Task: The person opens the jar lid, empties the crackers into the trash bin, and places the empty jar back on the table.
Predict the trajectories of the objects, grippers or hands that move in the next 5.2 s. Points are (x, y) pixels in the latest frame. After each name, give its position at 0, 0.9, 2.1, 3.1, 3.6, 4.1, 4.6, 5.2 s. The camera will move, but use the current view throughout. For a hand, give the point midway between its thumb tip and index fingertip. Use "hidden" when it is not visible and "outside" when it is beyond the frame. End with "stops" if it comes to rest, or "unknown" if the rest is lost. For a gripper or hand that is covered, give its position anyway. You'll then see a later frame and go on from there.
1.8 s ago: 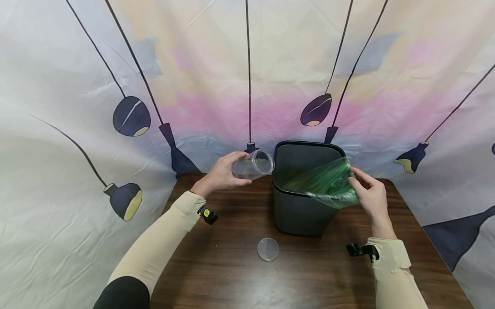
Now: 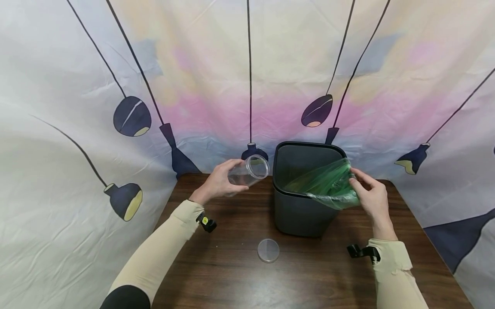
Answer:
clear plastic jar: (248, 172) (245, 178) (244, 183) (242, 190) (240, 193) (239, 196) (238, 197) (236, 203)
left hand: (240, 175) (237, 180) (236, 186) (235, 191) (234, 194) (232, 197) (232, 198) (231, 203)

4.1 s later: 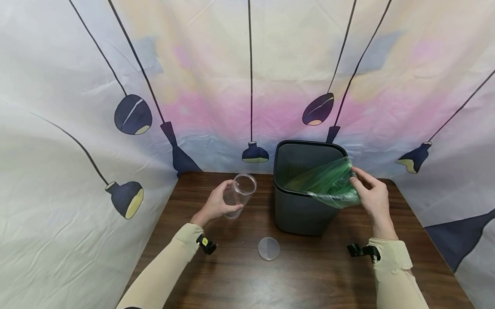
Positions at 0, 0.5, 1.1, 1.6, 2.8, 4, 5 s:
clear plastic jar: (240, 195) (238, 196) (237, 202) (235, 204) (233, 208) (228, 210) (228, 211)
left hand: (233, 195) (232, 196) (232, 202) (229, 204) (227, 208) (223, 210) (221, 211)

